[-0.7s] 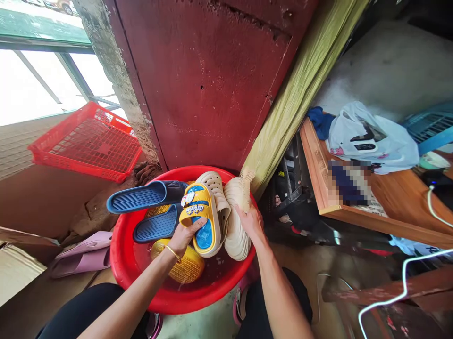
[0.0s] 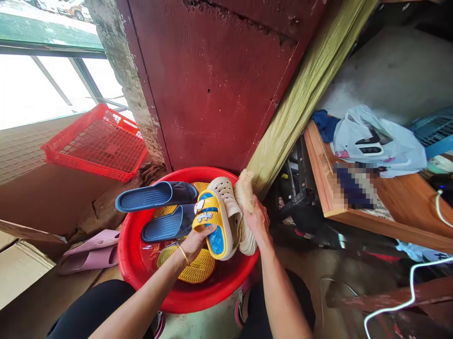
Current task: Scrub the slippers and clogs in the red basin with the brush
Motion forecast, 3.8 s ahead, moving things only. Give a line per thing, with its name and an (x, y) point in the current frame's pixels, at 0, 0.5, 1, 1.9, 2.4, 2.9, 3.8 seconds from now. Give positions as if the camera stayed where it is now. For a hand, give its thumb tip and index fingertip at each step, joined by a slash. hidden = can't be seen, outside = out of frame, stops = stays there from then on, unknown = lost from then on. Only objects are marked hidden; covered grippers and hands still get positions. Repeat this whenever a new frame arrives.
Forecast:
scrub brush with blue handle: (246, 195) (258, 193) (298, 194) (292, 195) (271, 196) (254, 199) (277, 212)
yellow and blue child's slipper: (213, 224) (202, 216) (195, 214) (201, 217) (203, 189) hidden hidden
cream clog: (247, 226) (250, 209) (256, 206) (245, 209) (232, 213) (221, 217) (206, 207)
left hand: (218, 224)/(216, 214) (209, 218)/(211, 210) (201, 214)/(207, 210) (202, 215)/(214, 214) (201, 220)/(219, 219) unknown
right hand: (246, 206)/(253, 194) (254, 203)/(263, 190) (275, 193)/(271, 188) (262, 202)/(260, 193) (243, 209)/(242, 202) (230, 211)/(231, 207) (242, 209)/(240, 200)

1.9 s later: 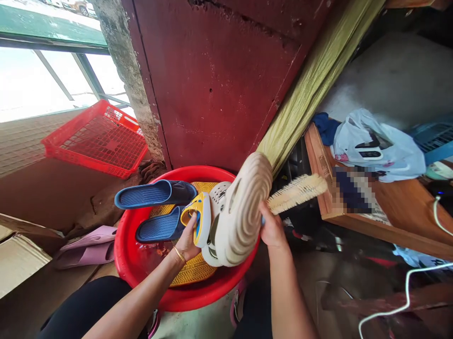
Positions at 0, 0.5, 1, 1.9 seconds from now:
scrub brush with blue handle: (289, 197) (268, 197) (252, 200) (274, 213)
yellow and blue child's slipper: (198, 217) (201, 189) hidden hidden
cream clog: (242, 209) (229, 213) (218, 217) (203, 207)
right hand: (259, 203)/(257, 194) (240, 209)/(239, 203) (227, 212)/(228, 207) (239, 209)/(237, 201)

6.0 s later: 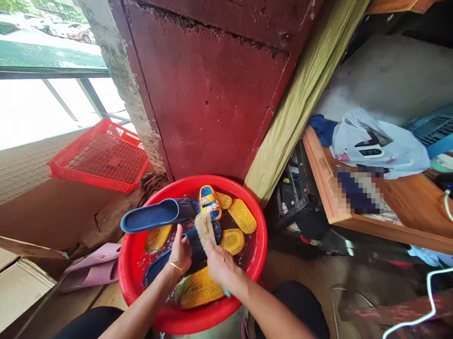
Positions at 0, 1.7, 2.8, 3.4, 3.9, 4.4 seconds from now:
scrub brush with blue handle: (208, 239) (198, 234) (214, 234) (203, 247) (220, 229) (207, 252)
right hand: (216, 261)/(210, 240) (209, 249)/(202, 231) (215, 254)/(212, 238) (212, 269)/(205, 248) (226, 251)/(222, 233) (212, 278)/(207, 254)

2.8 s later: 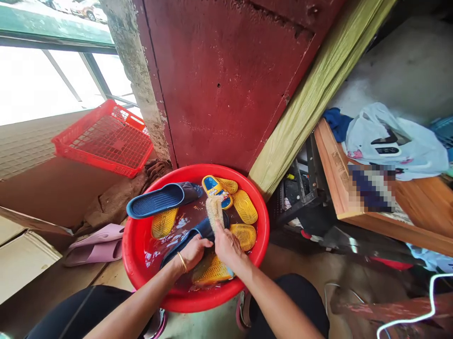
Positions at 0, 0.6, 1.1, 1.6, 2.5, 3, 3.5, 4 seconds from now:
scrub brush with blue handle: (217, 220) (205, 232) (222, 216) (209, 236) (207, 248) (212, 236) (220, 225) (212, 234)
left hand: (211, 241)/(213, 228) (195, 216)/(208, 213) (199, 219)/(201, 215) (203, 222)/(207, 217) (193, 216)/(206, 214) (191, 215)/(202, 210) (191, 216)/(197, 214) (193, 215)/(202, 211)
right hand: (217, 239)/(215, 224) (213, 253)/(208, 233) (228, 237)/(224, 221) (213, 261)/(209, 239) (216, 267)/(210, 243) (222, 250)/(216, 233) (226, 241)/(223, 228) (222, 252)/(211, 235)

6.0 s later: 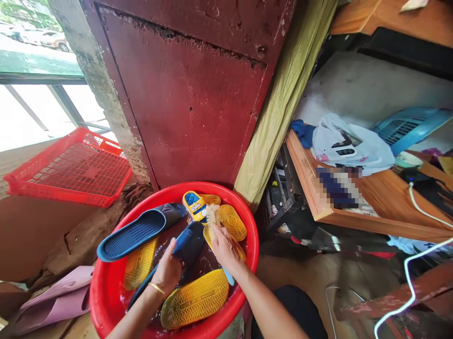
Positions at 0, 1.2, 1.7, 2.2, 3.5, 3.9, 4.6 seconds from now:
scrub brush with blue handle: hidden (206, 246) (204, 261) (218, 254) (224, 264) (193, 250) (225, 228)
dark blue slipper: (177, 256) (182, 257) (166, 253) (164, 270) (173, 252) (176, 243) (183, 241)
left hand: (188, 242)/(194, 244) (199, 258)/(201, 244) (181, 236)/(189, 231) (197, 246)/(201, 244) (198, 247)/(202, 243) (203, 262)/(206, 264) (187, 262)/(188, 256)

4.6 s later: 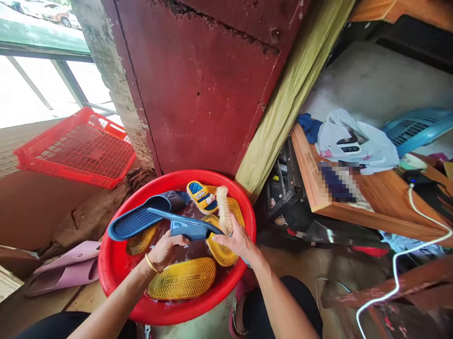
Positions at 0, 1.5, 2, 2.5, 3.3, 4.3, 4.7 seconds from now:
scrub brush with blue handle: (225, 217) (203, 218) (211, 214) (188, 229) (216, 215) (212, 220) (191, 238)
dark blue slipper: (185, 225) (196, 245) (195, 242) (186, 243) (170, 244) (180, 237) (182, 241)
left hand: (188, 244)/(189, 239) (200, 233)/(202, 229) (200, 236)/(201, 231) unknown
right hand: (216, 237)/(225, 211) (216, 229)/(205, 219) (216, 229)/(209, 217) (209, 240)/(194, 228) (224, 229)/(218, 216) (219, 234)/(210, 222) (208, 247)/(197, 233)

